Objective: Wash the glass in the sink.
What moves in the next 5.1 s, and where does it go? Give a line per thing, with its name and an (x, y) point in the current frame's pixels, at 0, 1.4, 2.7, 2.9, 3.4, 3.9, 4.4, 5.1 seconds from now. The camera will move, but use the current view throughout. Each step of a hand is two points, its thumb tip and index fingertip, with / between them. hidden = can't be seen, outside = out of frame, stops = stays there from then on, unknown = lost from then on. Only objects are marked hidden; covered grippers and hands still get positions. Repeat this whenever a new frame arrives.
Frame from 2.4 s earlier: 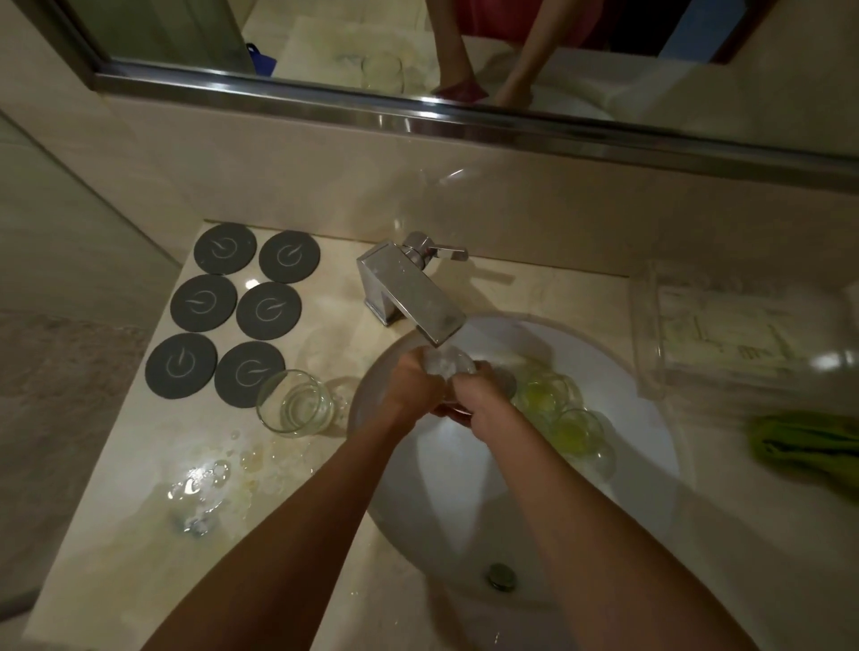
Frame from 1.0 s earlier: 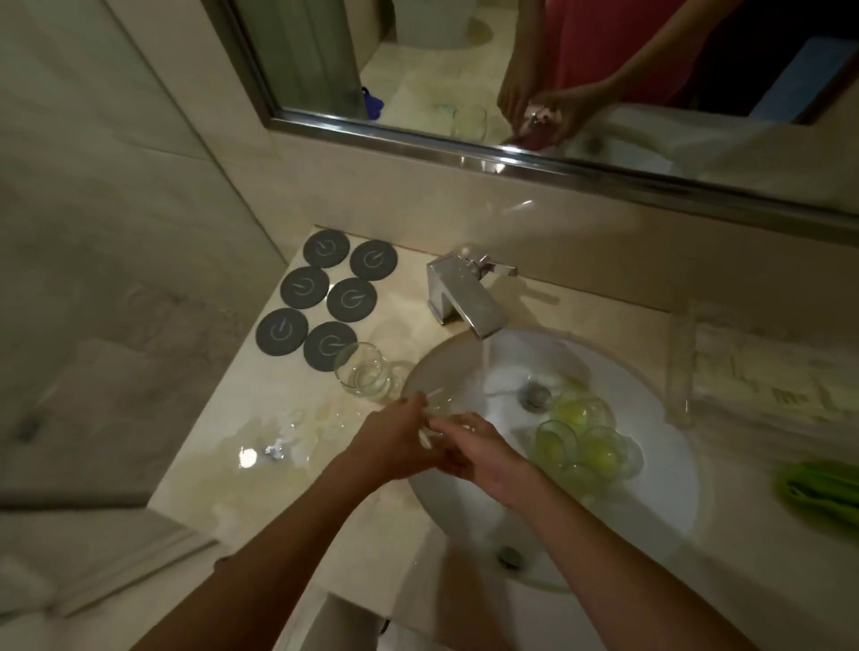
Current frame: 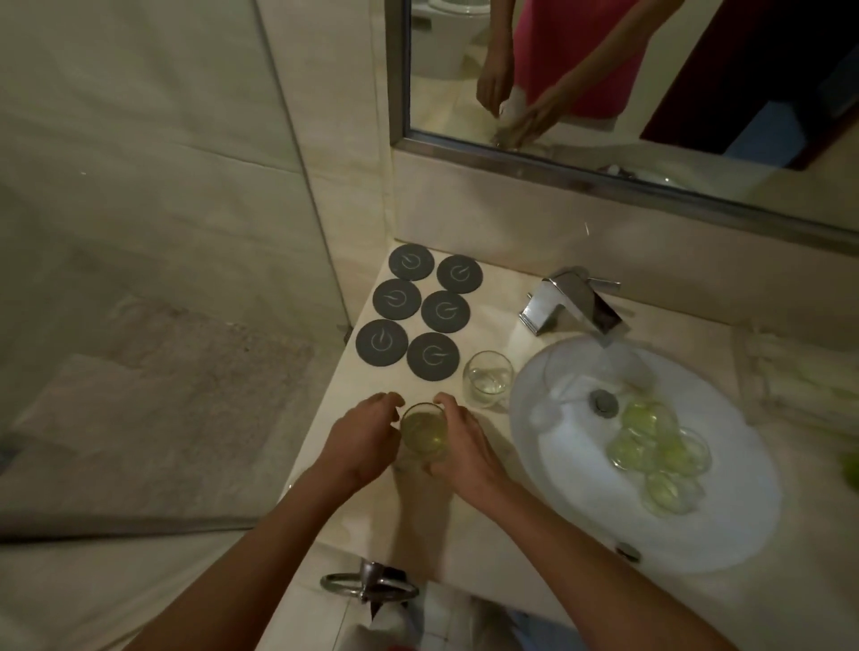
clear glass tumbler: (631, 450) (630, 447) (581, 385) (586, 382) (587, 379) (583, 382) (587, 381) (576, 399)
left hand: (389, 425)/(401, 398) (643, 475)/(630, 415) (599, 378)/(572, 353) (568, 356)/(568, 355) (567, 353)/(579, 357) (575, 370)/(577, 363) (578, 378)/(594, 372) (580, 345)/(573, 382)
right hand: (427, 466)/(432, 399) (698, 458)/(694, 443) (596, 381)/(588, 380) (600, 374)/(591, 376) (603, 367)/(595, 369) (599, 368)/(585, 370) (609, 353)/(587, 370) (578, 364)/(568, 380)

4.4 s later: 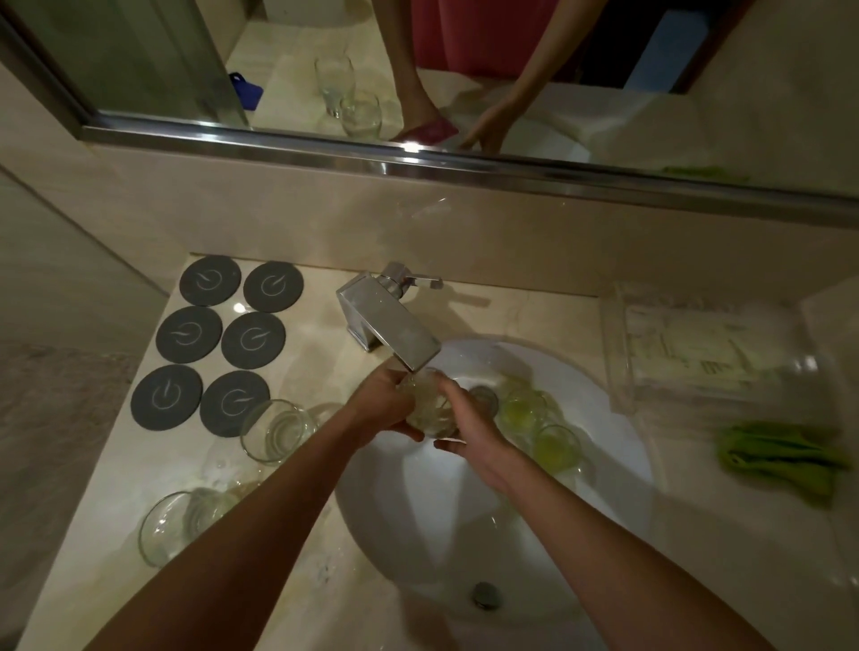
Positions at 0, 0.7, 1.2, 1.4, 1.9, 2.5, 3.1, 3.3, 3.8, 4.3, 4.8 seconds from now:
clear glass tumbler: (427, 401) (417, 424) (412, 402) (415, 390) (416, 400) (415, 395) (412, 390) (407, 389) (410, 388) (426, 396) (416, 390)
left hand: (408, 404)/(429, 392) (404, 365)/(410, 406) (438, 425)/(418, 394) (427, 416)/(411, 380) (428, 436)/(408, 385) (427, 429)/(416, 371) (409, 423)/(410, 357) (409, 420)/(406, 355) (437, 417)/(414, 367) (415, 394)/(425, 388) (412, 404)/(416, 391)
right hand: (435, 372)/(421, 391) (402, 390)/(407, 402) (408, 369)/(407, 384) (443, 348)/(418, 377) (433, 401)/(422, 383) (428, 379)/(429, 375) (432, 364)/(437, 358) (415, 395)/(416, 400) (413, 382)/(391, 385) (435, 375)/(427, 375) (426, 376)/(427, 372)

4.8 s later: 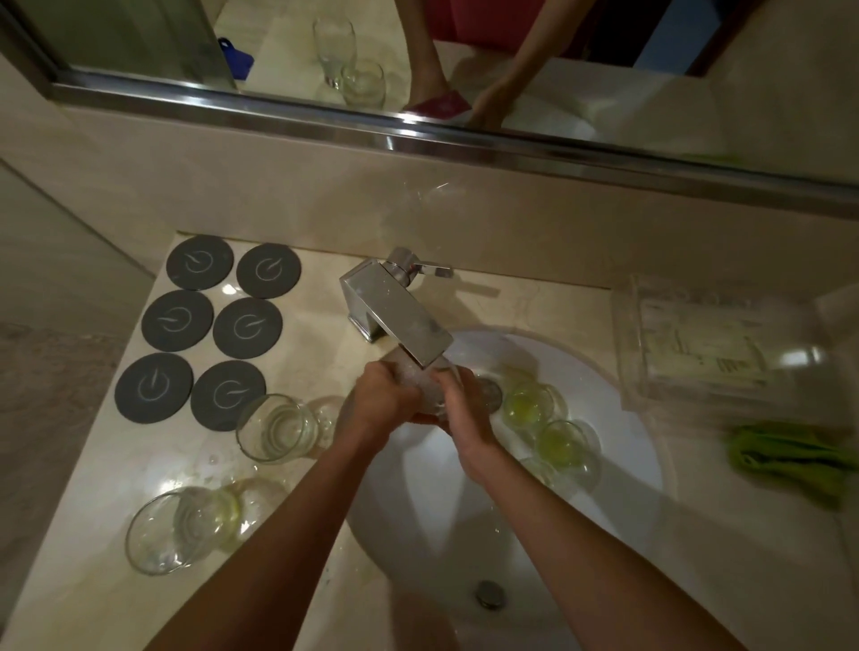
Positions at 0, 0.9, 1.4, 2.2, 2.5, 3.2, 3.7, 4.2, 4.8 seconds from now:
clear glass tumbler: (421, 384) (420, 390) (425, 385) (440, 386) (441, 392) (426, 391) (417, 390) (411, 447) (314, 535)
left hand: (419, 400)/(422, 385) (405, 392)/(400, 390) (434, 396)/(439, 373) (418, 394)/(430, 404) (405, 372)/(401, 380) (450, 428)/(432, 371) (442, 415)/(423, 363) (432, 464)/(397, 417) (277, 544)/(267, 540)
right hand: (433, 370)/(433, 365) (430, 373)/(421, 377) (437, 363)/(427, 371) (434, 376)/(441, 364) (448, 379)/(441, 373) (429, 378)/(401, 394) (408, 376)/(404, 389) (398, 421)/(409, 443) (306, 571)/(322, 471)

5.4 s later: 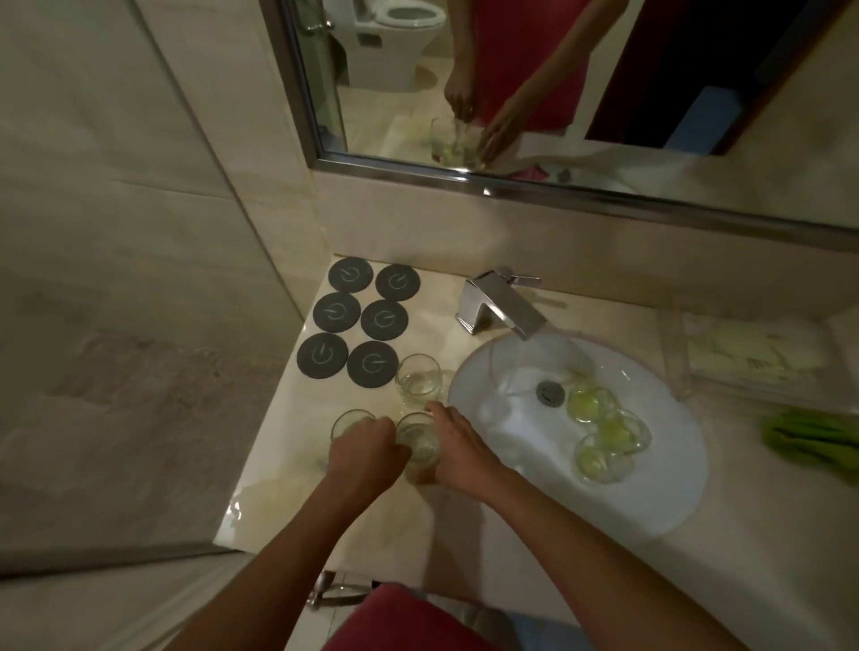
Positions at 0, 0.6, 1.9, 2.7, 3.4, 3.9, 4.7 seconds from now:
clear glass tumbler: (596, 460) hidden (534, 396) (523, 372) (520, 369) stops
left hand: (401, 438)/(384, 439) (528, 424)/(520, 424) (537, 381)/(531, 379) (504, 338)/(507, 345) (495, 352)/(503, 358) (493, 355)/(508, 355) (490, 368)/(504, 359)
right hand: (419, 476)/(426, 404) (572, 461)/(569, 425) (535, 410)/(537, 369) (501, 381)/(528, 350) (498, 378)/(527, 350) (494, 370)/(524, 341) (500, 370)/(531, 348)

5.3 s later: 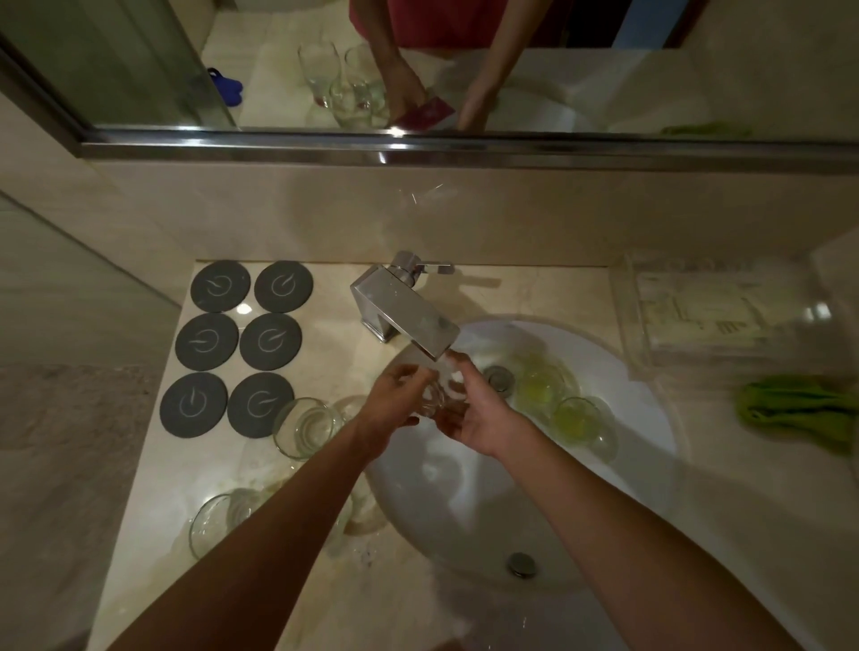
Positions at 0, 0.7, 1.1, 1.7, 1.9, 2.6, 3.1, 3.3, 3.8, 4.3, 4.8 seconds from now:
clear glass tumbler: (440, 389) (442, 371) (439, 370) (434, 381) (436, 385) (437, 372) (438, 391) (444, 381) (438, 383) (449, 375) (441, 397)
left hand: (431, 373)/(429, 372) (441, 366)/(442, 371) (454, 399)/(435, 363) (439, 418)/(431, 359) (436, 422)/(433, 355) (465, 401)/(425, 339) (421, 367)/(422, 368) (416, 379)/(421, 376) (421, 359)/(416, 368) (435, 388)/(451, 367) (432, 364)/(427, 362)
right hand: (441, 355)/(433, 385) (455, 334)/(437, 355) (451, 358)/(443, 353) (448, 367)/(445, 376) (438, 396)/(445, 387) (444, 354)/(410, 360) (430, 365)/(427, 374) (438, 360)/(441, 358) (443, 362)/(438, 362) (447, 364)/(448, 353) (441, 386)/(442, 396)

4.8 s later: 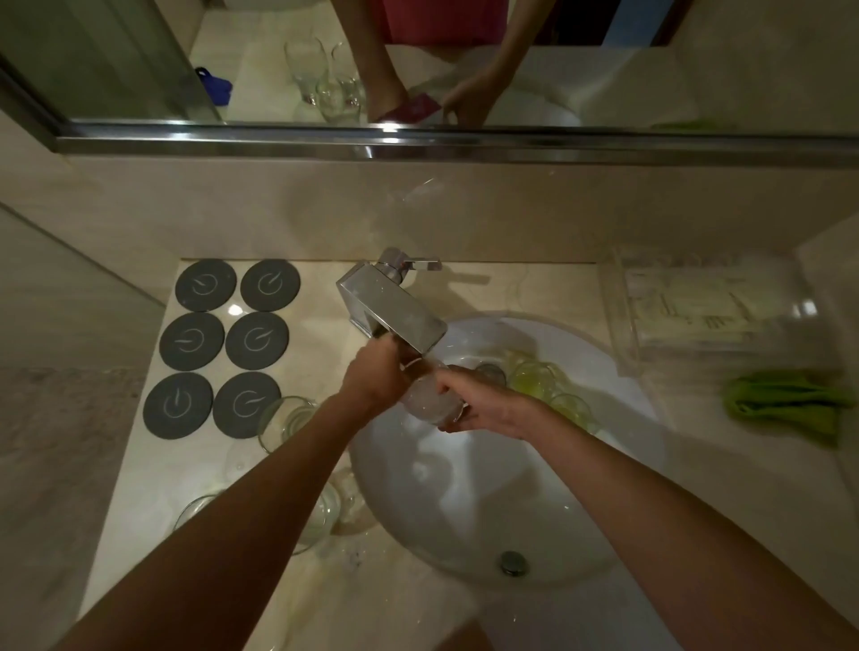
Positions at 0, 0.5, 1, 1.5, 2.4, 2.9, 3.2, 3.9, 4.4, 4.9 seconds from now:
clear glass tumbler: (429, 395) (429, 393) (433, 383) (436, 379) (443, 381) (434, 377) (430, 376) (435, 453) (391, 538) (261, 630)
left hand: (421, 361)/(416, 360) (404, 377)/(410, 378) (408, 363)/(414, 365) (414, 364)/(414, 363) (439, 390)/(445, 369) (432, 377)/(435, 352) (427, 378)/(431, 363) (466, 433)/(436, 469) (380, 583)/(355, 548) (227, 635)/(232, 621)
right hand: (430, 383)/(430, 393) (430, 386)/(433, 391) (426, 376)/(428, 367) (432, 376)/(433, 359) (466, 366)/(460, 367) (437, 387)/(438, 380) (440, 384)/(426, 358) (417, 411)/(434, 449) (356, 592)/(392, 504) outside/(259, 571)

